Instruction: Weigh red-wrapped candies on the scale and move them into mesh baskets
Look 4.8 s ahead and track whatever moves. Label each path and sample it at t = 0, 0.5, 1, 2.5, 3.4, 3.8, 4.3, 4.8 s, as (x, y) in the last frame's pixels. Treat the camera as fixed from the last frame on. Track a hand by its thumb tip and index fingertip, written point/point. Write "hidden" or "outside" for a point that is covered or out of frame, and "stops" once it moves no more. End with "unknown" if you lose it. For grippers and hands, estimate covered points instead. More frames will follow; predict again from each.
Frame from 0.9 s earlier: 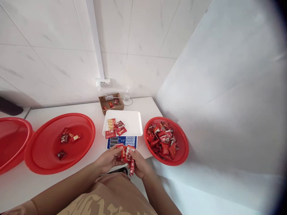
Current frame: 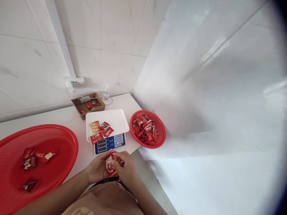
handful of red-wrapped candies: (113, 165) (122, 159) (123, 148) (114, 150) (99, 167) (103, 166) (104, 170) (100, 169)
left hand: (114, 150)/(120, 155) (124, 146)/(130, 147) (126, 144)/(124, 140) (111, 140)/(112, 141) (102, 165)/(95, 161) (105, 169)/(100, 154) (94, 174)/(98, 167) (92, 165)/(92, 156)
right hand: (112, 161)/(112, 154) (119, 147)/(119, 136) (136, 126)/(134, 123) (121, 138)/(117, 141) (107, 156)/(98, 156) (110, 153)/(105, 153) (111, 149)/(109, 152) (103, 159)/(101, 163)

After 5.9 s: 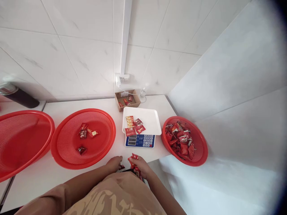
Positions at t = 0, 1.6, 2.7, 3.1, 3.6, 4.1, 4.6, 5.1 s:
red mesh basket: (22, 142) (62, 118) (89, 127) (92, 128) stops
handful of red-wrapped candies: (136, 167) (138, 162) (139, 162) (145, 162) (143, 159) (148, 160) (151, 158) (147, 158)
flat red candy packet with pale ends: (130, 131) (130, 131) (130, 131) (130, 130) (106, 125) (98, 130) stops
gold and red candy packet: (130, 121) (130, 121) (130, 121) (130, 121) (130, 121) (130, 121) (133, 120) (103, 119)
dark red candy packet: (138, 122) (138, 122) (138, 122) (138, 122) (138, 122) (138, 122) (126, 122) (112, 121)
left hand: (124, 169)/(124, 164) (46, 142)/(59, 138) (109, 145)/(111, 137) (132, 135)/(135, 131) (110, 123)/(108, 117) (143, 132)/(142, 121) (137, 125)/(142, 124) (115, 123)/(114, 117)
right hand: (128, 158)/(129, 160) (132, 155)/(133, 158) (135, 153)/(135, 157) (141, 153)/(140, 156) (138, 150)/(138, 154) (144, 152)/(143, 156) (147, 150)/(146, 154) (144, 150)/(142, 154)

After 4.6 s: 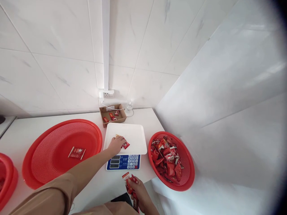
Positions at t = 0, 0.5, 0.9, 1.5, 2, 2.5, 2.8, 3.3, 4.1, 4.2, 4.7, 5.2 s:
handful of red-wrapped candies: (132, 188) (128, 188) (128, 189) (124, 187) (122, 191) (118, 189) (116, 187) (112, 185) (124, 182) (124, 180) (121, 163) (119, 148)
gold and red candy packet: (117, 138) (83, 138) (78, 139) stops
dark red candy packet: (108, 141) (92, 141) (87, 145) (87, 145) (89, 141) (89, 151) stops
red candy packet with white lettering: (126, 145) (126, 145) (126, 145) (86, 154) hidden hidden hidden (75, 165) stops
left hand: (121, 144)/(127, 142) (94, 144)/(94, 136) (121, 149)/(129, 144) (91, 153)/(92, 146) (89, 149)/(92, 145) (86, 160)/(91, 154) (89, 157)/(93, 155) (102, 172)/(106, 169) (116, 156)/(116, 148) (117, 167)/(117, 161) (113, 176)/(111, 177) (109, 158)/(110, 153)
right hand: (128, 177)/(128, 182) (125, 178)/(124, 182) (123, 179)/(123, 182) (118, 178)/(118, 181) (115, 181)/(116, 185) (110, 182)/(112, 184) (111, 177)/(110, 180) (108, 176)/(109, 177) (122, 165)/(121, 168) (124, 163)/(122, 165) (124, 152)/(126, 150) (123, 151)/(126, 150)

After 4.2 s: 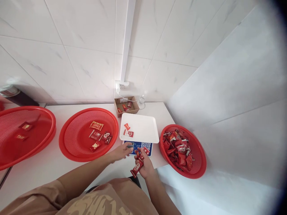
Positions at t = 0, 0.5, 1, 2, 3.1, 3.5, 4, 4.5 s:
handful of red-wrapped candies: (139, 161) (136, 148) (134, 135) (131, 131) stops
small red and gold candy: hidden hidden hidden hidden hidden hidden (165, 136) (138, 135)
left hand: (135, 149)/(133, 146) (132, 155)/(129, 157) (127, 141)/(126, 138) (121, 161)/(121, 159) (134, 162)/(132, 160) (140, 159)/(136, 157) (140, 158)/(137, 156) (134, 160)/(131, 158)
right hand: (140, 146)/(138, 149) (139, 138)/(141, 137) (138, 137)/(141, 137) (132, 139)/(134, 133) (170, 144)/(168, 140) (166, 138)/(163, 136) (170, 136)/(168, 137) (152, 137)/(150, 135)

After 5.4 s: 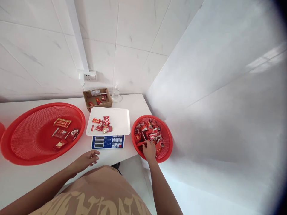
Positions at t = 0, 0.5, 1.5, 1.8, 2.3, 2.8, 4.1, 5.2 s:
red mesh basket: (44, 133) (44, 133) (44, 133) (44, 133) (44, 133) (44, 133) (40, 125) (43, 125)
red candy with white dots: hidden hidden (137, 135) (110, 154) (117, 147) (138, 138) hidden hidden
left hand: (100, 156)/(100, 155) (100, 160)/(99, 158) (100, 157)/(101, 156) (108, 153)/(109, 153) (103, 163)/(103, 161) (88, 159)/(90, 157) (50, 150)/(64, 142) (5, 128)/outside
right hand: (144, 144)/(143, 142) (140, 140)/(140, 135) (139, 137)/(138, 138) (113, 153)/(114, 153) (119, 148)/(119, 151) (136, 152)/(139, 145) (136, 150)/(138, 144) (137, 150)/(138, 145)

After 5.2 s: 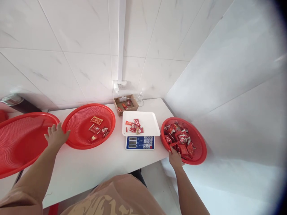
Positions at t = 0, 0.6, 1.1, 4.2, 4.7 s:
red mesh basket: (25, 142) (26, 142) (27, 142) (97, 123) (98, 123)
red mesh basket: (89, 126) (89, 126) (89, 126) (89, 126) (47, 180)
left hand: (70, 127)/(59, 123) (68, 129)/(57, 125) (69, 128)/(59, 124) (78, 142)/(85, 132) (64, 140)/(61, 145)

